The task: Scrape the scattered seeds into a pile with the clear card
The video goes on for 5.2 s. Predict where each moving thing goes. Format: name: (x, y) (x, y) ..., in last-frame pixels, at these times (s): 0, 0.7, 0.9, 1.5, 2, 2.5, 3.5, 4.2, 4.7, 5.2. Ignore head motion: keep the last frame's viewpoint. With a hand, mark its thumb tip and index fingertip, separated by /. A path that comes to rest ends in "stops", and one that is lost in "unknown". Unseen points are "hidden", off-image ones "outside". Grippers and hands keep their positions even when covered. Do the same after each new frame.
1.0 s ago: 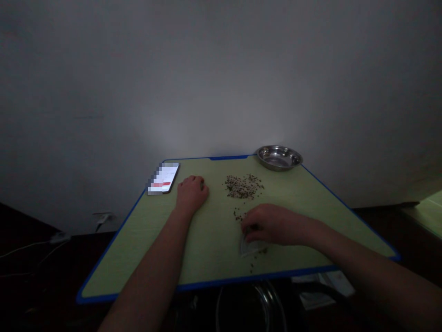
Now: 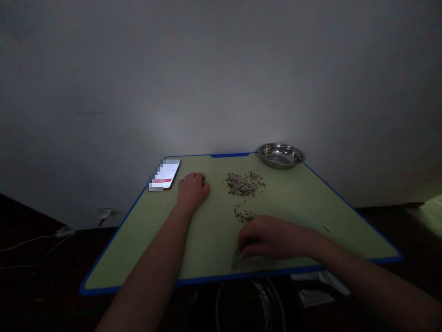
clear semicircular plastic card: (250, 260) (274, 218) (274, 218) (242, 211) (245, 185) (277, 218) (243, 170) (256, 190) (272, 187) (290, 202)
right hand: (243, 259)/(241, 257) (264, 211)/(267, 217) (268, 209)/(271, 215) (238, 206)/(243, 205) (241, 180)/(245, 181) (272, 212)/(275, 215) (245, 167)/(244, 168) (254, 195)/(254, 198) (271, 186)/(267, 188) (285, 197)/(287, 202)

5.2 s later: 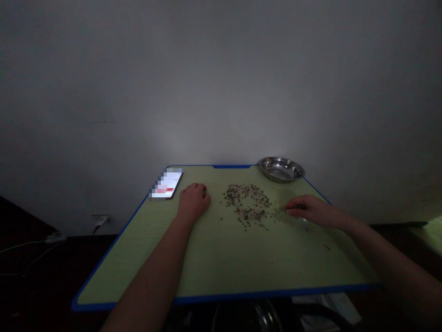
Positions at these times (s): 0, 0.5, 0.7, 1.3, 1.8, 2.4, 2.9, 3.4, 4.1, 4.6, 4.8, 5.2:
clear semicircular plastic card: (291, 218) (279, 229) (281, 227) (274, 230) (268, 224) (256, 220) (260, 218) (261, 221) (275, 228) (275, 232) (269, 227) (266, 225)
right hand: (286, 212)/(289, 217) (274, 219)/(277, 225) (274, 218)/(277, 224) (269, 222)/(272, 227) (264, 216)/(266, 221) (254, 213)/(256, 217) (256, 211)/(257, 216) (255, 214)/(257, 219) (266, 220)/(272, 227) (265, 223)/(271, 230) (263, 218)/(263, 224) (260, 218)/(261, 223)

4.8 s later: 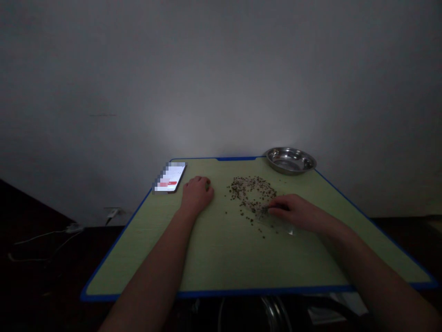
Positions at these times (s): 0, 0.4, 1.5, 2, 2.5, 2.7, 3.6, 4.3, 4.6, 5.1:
clear semicircular plastic card: (276, 220) (272, 218) (275, 211) (279, 210) (281, 211) (281, 211) (284, 206) (285, 209) (282, 213) (271, 211)
right hand: (269, 212)/(269, 217) (266, 211)/(267, 216) (271, 202)/(270, 208) (274, 204)/(272, 210) (275, 206)/(274, 213) (274, 207)/(274, 212) (278, 200)/(275, 206) (279, 204)/(280, 212) (276, 209)/(277, 216) (265, 205)/(264, 210)

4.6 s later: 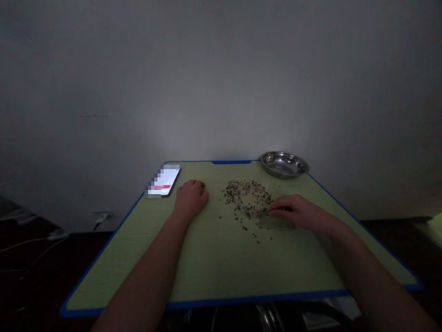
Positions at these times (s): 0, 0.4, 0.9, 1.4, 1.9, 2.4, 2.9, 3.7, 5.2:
clear semicircular plastic card: (276, 218) (266, 215) (253, 202) (249, 209) (245, 198) (247, 210) (226, 200) (265, 182) (247, 192)
pile of mixed seeds: (247, 198) (246, 198) (241, 193) (239, 192) (237, 192) (239, 191) (245, 188) (251, 194) (238, 189)
right hand: (270, 213)/(272, 220) (260, 209)/(259, 214) (250, 198)/(251, 202) (246, 203)/(247, 206) (243, 193)/(245, 197) (245, 204)/(248, 209) (226, 195)/(229, 198) (263, 177)/(264, 182) (244, 187)/(247, 190)

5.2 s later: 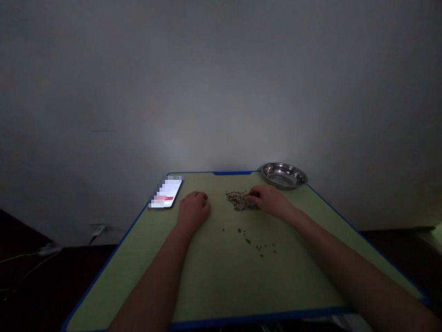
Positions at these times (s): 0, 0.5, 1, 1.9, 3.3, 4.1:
clear semicircular plastic card: (249, 203) (239, 206) (219, 225) (289, 206) (275, 228) (258, 260)
pile of mixed seeds: (241, 200) (235, 200) (250, 201) stops
right hand: (247, 198)/(249, 201) (236, 202)/(241, 204) (215, 222)/(218, 219) (284, 197)/(290, 204) (271, 221)/(275, 226) (253, 249)/(256, 251)

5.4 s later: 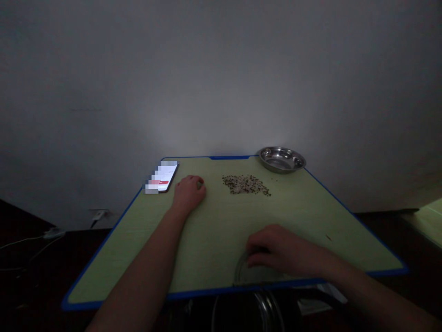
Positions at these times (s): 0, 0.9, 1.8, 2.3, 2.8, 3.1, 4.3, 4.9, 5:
clear semicircular plastic card: (254, 271) (246, 272) (262, 247) (280, 177) (278, 187) (282, 194) (285, 195) (279, 198) (286, 197)
right hand: (247, 263)/(249, 266) (239, 263)/(241, 265) (260, 240)/(265, 246) (280, 174)/(273, 174) (280, 188)/(272, 187) (284, 196)/(275, 196) (285, 190)/(276, 189) (280, 193)/(273, 193) (285, 190)/(278, 190)

